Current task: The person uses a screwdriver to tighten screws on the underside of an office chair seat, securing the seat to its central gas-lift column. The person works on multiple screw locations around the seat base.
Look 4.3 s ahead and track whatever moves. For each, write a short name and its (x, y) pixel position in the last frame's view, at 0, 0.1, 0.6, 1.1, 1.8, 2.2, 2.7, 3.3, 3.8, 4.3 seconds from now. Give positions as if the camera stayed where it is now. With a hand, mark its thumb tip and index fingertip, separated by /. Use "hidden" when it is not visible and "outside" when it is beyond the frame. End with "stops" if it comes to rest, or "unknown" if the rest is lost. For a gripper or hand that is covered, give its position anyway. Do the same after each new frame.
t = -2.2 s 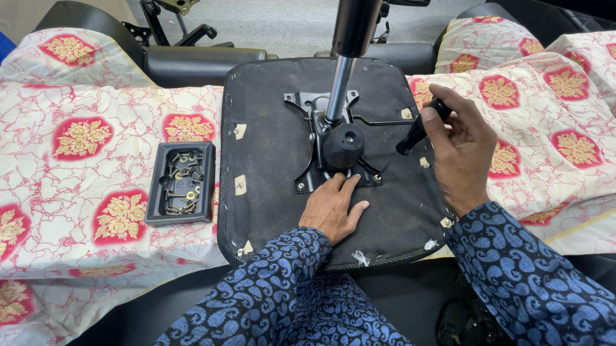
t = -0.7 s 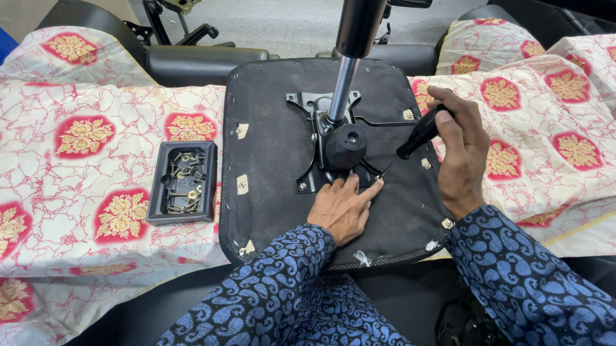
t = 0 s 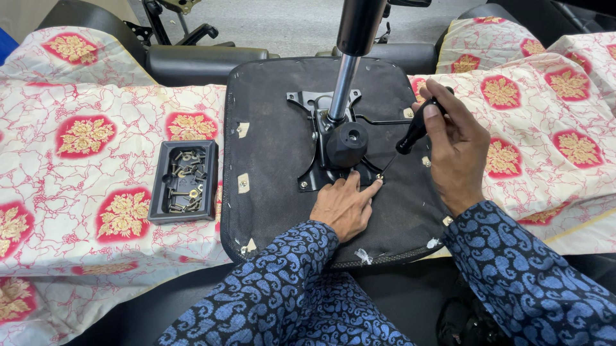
left hand: (369, 205)/(378, 181) (369, 203)/(379, 181) (368, 201)/(366, 178) stops
right hand: (429, 109)/(428, 85) (423, 111)/(425, 95) (428, 113)/(435, 90) (434, 111)/(443, 86) (427, 106)/(431, 95) (428, 114)/(437, 91) (439, 113)/(440, 89) (430, 109)/(436, 89) (431, 106)/(434, 90) (429, 110)/(435, 95)

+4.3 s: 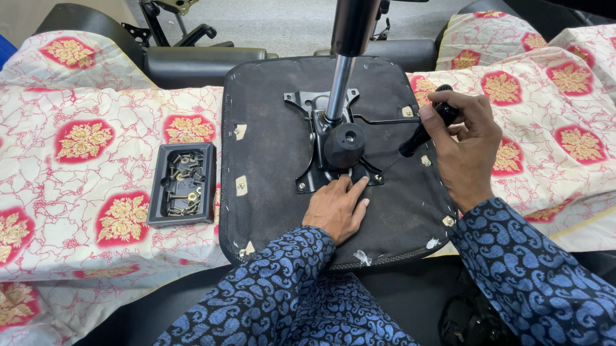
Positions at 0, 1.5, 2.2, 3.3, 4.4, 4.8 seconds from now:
left hand: (366, 201)/(363, 178) (366, 202)/(374, 177) (366, 202)/(367, 175) (365, 203)/(365, 175) (318, 212)/(309, 177) (317, 213)/(308, 178)
right hand: (425, 109)/(431, 94) (423, 108)/(429, 91) (444, 103)/(435, 89) (441, 105)/(430, 90) (434, 121)/(432, 91) (442, 115)/(433, 95)

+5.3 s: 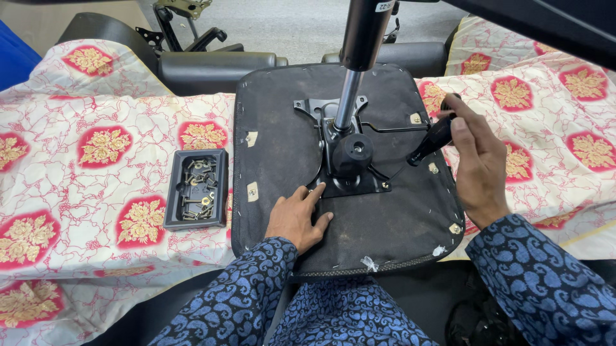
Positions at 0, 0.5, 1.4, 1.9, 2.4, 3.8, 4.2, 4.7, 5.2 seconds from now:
black-handled screwdriver: (429, 143) (427, 146) (429, 151) (429, 152) (428, 150) (427, 144) (429, 144) (428, 144) (424, 158)
left hand: (328, 218)/(319, 185) (329, 217)/(320, 184) (329, 217)/(320, 184) (329, 217)/(320, 185) (329, 217)/(319, 184) (380, 232)/(382, 190) (380, 230)/(382, 188) (381, 230)/(384, 188) (370, 229)/(370, 187)
right hand: (454, 123)/(448, 100) (444, 123)/(441, 106) (442, 129)/(441, 114) (445, 127)/(445, 111) (443, 125)/(442, 109) (440, 127)/(448, 100) (449, 131)/(451, 103) (433, 129)/(442, 101) (429, 147)/(442, 124)

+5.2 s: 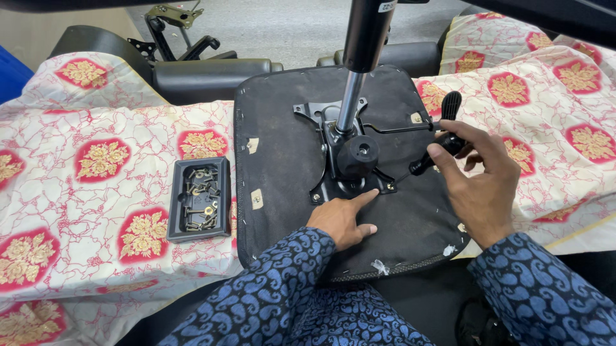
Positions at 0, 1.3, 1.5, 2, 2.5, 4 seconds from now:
black-handled screwdriver: (429, 159) (366, 191) (360, 187) (358, 130) (345, 96) (305, 77)
brass screw: hidden hidden hidden (282, 131) (293, 102) (295, 111)
left hand: (375, 230)/(374, 187) (201, 177)/(195, 175) (219, 159)/(221, 155) (278, 122)/(278, 124) (294, 106)/(291, 102) (293, 110)/(294, 104)
right hand: (434, 147)/(446, 124) (371, 182)/(377, 156) (363, 180)/(367, 153) (373, 112)/(385, 84) (343, 96)/(353, 67) (305, 64)/(301, 30)

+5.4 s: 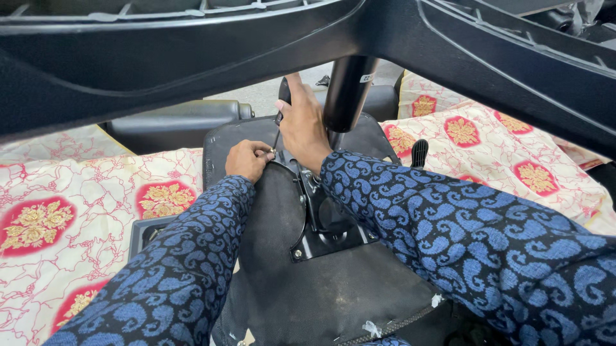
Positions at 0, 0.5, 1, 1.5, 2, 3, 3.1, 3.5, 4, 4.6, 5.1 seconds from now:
black-handled screwdriver: (282, 108) (276, 106) (274, 104) (270, 107) (272, 107) (266, 104) (268, 103) (265, 104) (266, 105) (268, 108) (264, 110)
left hand: (271, 156)/(270, 149) (274, 154)/(270, 149) (272, 154)/(269, 147) (271, 159)/(270, 149) (273, 165)/(269, 148) (276, 178)/(265, 149) (275, 179)/(265, 149) (274, 180)/(264, 149) stops
right hand: (281, 104)/(286, 62) (273, 91)/(275, 79) (267, 82)/(271, 75) (262, 81)/(267, 72) (258, 80)/(264, 65) (251, 83)/(258, 64) (257, 82)/(262, 61) (253, 86)/(258, 69) (256, 78)/(257, 58) (268, 88)/(266, 72) (262, 85)/(262, 71)

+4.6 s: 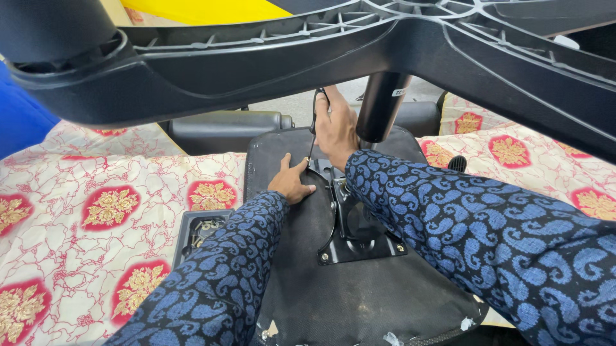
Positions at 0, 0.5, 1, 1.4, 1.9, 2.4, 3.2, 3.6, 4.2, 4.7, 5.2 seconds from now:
left hand: (313, 189)/(305, 158) (313, 189)/(304, 158) (312, 189)/(303, 158) (311, 189)/(303, 158) (312, 189)/(304, 158) (311, 190)/(303, 158) (311, 189)/(303, 158) (310, 189)/(302, 157) (312, 189)/(296, 154) (312, 195)/(297, 161) (309, 226)/(298, 199)
right hand: (318, 100)/(317, 85) (314, 97)/(313, 84) (312, 96)/(312, 83) (305, 99)/(309, 85) (308, 97)/(311, 84) (308, 98)/(309, 86) (301, 107)/(308, 93) (302, 102)/(305, 87) (304, 107)/(311, 91) (307, 101)/(310, 83) (311, 101)/(312, 83)

